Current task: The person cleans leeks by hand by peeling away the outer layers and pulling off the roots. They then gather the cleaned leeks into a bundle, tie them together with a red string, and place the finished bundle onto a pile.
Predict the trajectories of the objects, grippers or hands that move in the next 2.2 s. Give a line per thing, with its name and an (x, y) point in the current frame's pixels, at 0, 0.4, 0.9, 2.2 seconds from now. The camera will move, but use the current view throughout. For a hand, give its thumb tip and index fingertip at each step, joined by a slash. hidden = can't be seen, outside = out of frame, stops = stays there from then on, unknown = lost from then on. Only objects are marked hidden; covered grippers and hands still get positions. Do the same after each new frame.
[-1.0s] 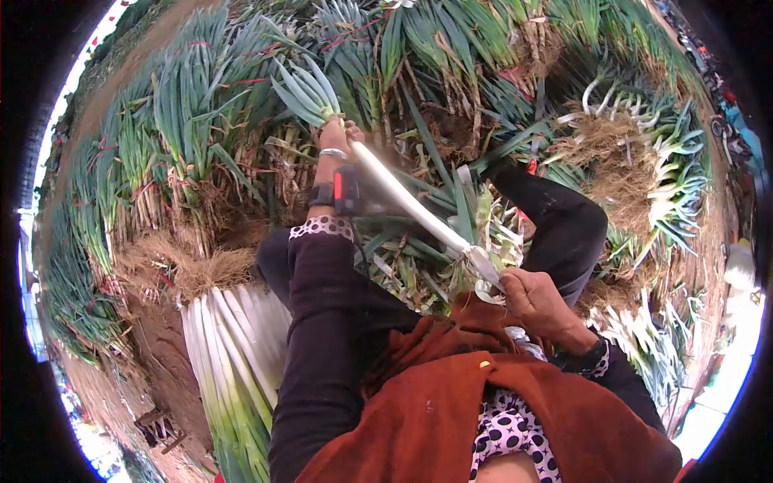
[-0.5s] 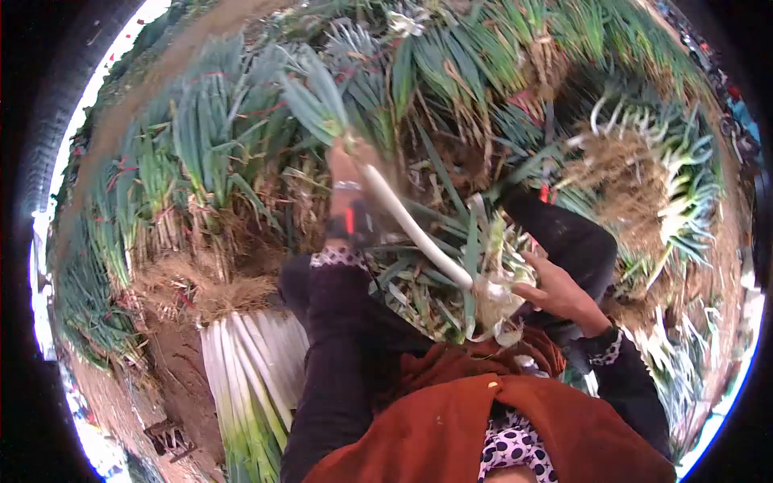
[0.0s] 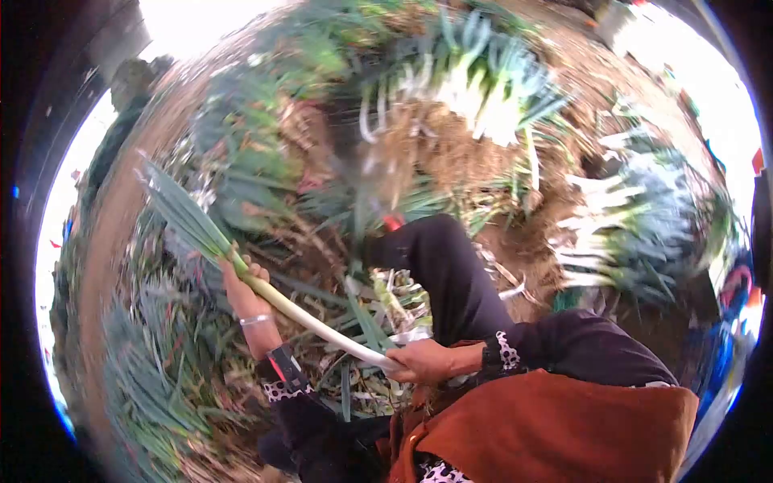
peeled leek with white stalk and green leaves: (275, 298) (484, 123) (651, 167) hidden
left hand: (226, 256)/(234, 243) (487, 88)/(504, 88) (416, 205)/(427, 204) (269, 351)/(280, 347)
right hand: (391, 378)/(396, 366) (483, 253)/(494, 250) (599, 171)/(596, 176) (354, 197)/(355, 202)

